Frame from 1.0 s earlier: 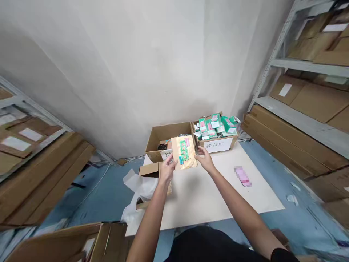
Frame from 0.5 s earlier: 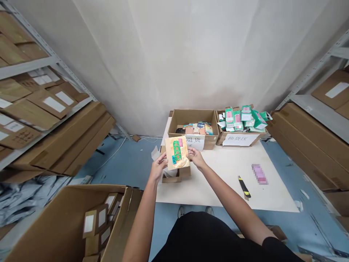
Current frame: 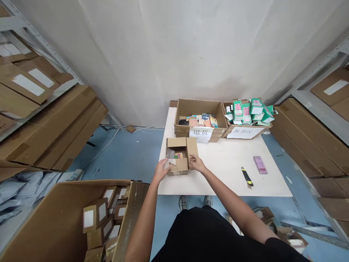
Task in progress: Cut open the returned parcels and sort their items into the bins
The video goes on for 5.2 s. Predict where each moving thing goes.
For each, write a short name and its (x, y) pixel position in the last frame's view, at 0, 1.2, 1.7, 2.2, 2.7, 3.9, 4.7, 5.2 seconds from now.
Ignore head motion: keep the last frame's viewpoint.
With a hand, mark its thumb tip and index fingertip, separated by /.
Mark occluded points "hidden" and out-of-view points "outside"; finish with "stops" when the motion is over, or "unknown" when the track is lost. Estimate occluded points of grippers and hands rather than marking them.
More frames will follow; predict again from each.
yellow packet with green label: (179, 155) (179, 155) (184, 153) (190, 150) (195, 148) (205, 118) (193, 119) (193, 119)
small open cardboard box: (181, 156) (180, 155) (182, 162) (182, 162) (181, 156) (181, 156) (179, 160) (199, 149)
white foam wrapping sheet: (171, 159) (171, 162) (174, 162) (176, 162) (166, 164) (166, 164) (181, 158) (200, 150)
left hand: (169, 166)/(168, 159) (170, 171)/(170, 166) (174, 181)/(174, 179) (171, 180)/(174, 173) (186, 152)/(184, 144) (204, 117)/(199, 113) (176, 181)/(176, 173) (191, 167)/(195, 166)
right hand: (190, 162)/(189, 156) (184, 152)/(183, 150) unknown

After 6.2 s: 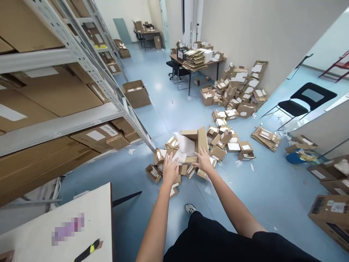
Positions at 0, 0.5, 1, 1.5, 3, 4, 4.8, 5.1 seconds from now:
left hand: (178, 165)/(180, 159) (148, 205)/(146, 194) outside unknown
right hand: (193, 163)/(193, 155) (160, 185)/(156, 178) outside unknown

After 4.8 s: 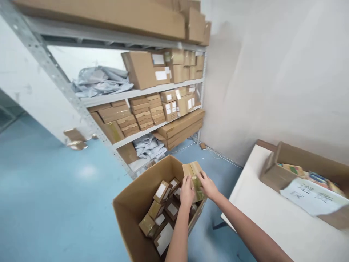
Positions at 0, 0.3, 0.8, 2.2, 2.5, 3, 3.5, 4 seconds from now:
small taped parcel with white label: (194, 180) (260, 185) (306, 234) (339, 248) (341, 252) (337, 248) (331, 246) (332, 248)
black and yellow utility knife: outside outside outside outside outside (338, 238) (333, 239) outside
left hand: (191, 189)/(192, 176) (245, 196)/(247, 185) outside/(303, 243) (321, 256)/(311, 222) (319, 256)/(314, 224) (322, 260)/(316, 226) outside/(318, 229) outside/(316, 230)
right hand: (204, 188)/(195, 176) (258, 200)/(252, 185) outside/(302, 245) outside outside (339, 243)/(330, 226) (334, 248)/(325, 231) outside

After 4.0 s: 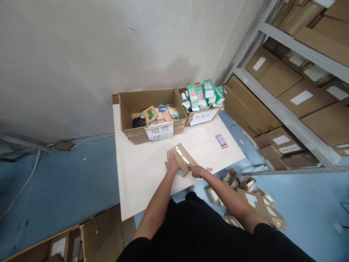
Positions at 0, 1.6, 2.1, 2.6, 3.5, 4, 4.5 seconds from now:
black and yellow utility knife: (190, 167) (195, 150) (197, 153) (197, 154) (203, 146) (204, 151) (204, 153)
left hand: (182, 170)/(175, 153) (185, 161)/(180, 155) (186, 162)/(180, 154) (175, 155)/(171, 150) (193, 166)/(190, 155) (191, 166)/(189, 158) (191, 165)/(188, 158)
right hand: (192, 176)/(188, 166) (195, 156)/(192, 150) (198, 158)/(195, 155) (190, 156)/(196, 150) (199, 151)/(203, 143) (204, 153)/(203, 152) (204, 154)/(201, 151)

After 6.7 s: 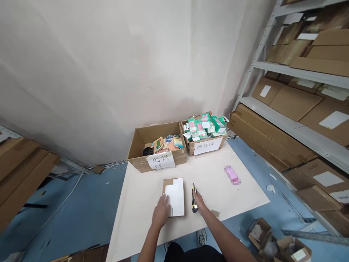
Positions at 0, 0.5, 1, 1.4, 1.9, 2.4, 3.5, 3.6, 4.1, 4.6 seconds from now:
small taped parcel with white label: (173, 196) (153, 201) (159, 201) (163, 200) (165, 198) (170, 196) (181, 194) (181, 194) (183, 195) (187, 193)
black and yellow utility knife: (194, 198) (168, 197) (164, 192) (161, 187) (172, 211) (190, 194) (197, 185) (198, 189) (203, 192) (199, 175)
left hand: (166, 207)/(166, 198) (139, 216)/(142, 203) (154, 216)/(155, 191) (166, 212)/(160, 191) (166, 212)/(159, 190) (174, 205)/(162, 191) (186, 203)/(180, 192) (186, 203)/(180, 192) (179, 195)/(174, 187) (183, 206)/(185, 193)
right hand: (192, 188)/(192, 193) (166, 189)/(166, 193) unknown

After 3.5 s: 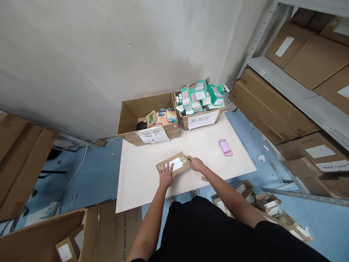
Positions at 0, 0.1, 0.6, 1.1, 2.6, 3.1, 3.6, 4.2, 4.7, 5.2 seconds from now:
small taped parcel with white label: (173, 165) (173, 166) (175, 166) (179, 165) (177, 163) (176, 162) (178, 165) (168, 167) (158, 169) (156, 170)
black and yellow utility knife: (188, 158) (189, 161) (193, 164) (191, 149) hidden (203, 164) (206, 164) stops
left hand: (178, 172)/(173, 163) (178, 172)/(173, 163) (171, 166)/(167, 159) (174, 175)/(177, 164) (179, 171)/(174, 163) (180, 169)/(173, 162) (174, 168)/(169, 158) (157, 168)/(159, 174) (146, 171)/(148, 174) (144, 174)/(147, 176)
right hand: (191, 164)/(187, 158) (192, 166)/(188, 160) (190, 167)/(196, 158) (186, 154)/(192, 147) unknown

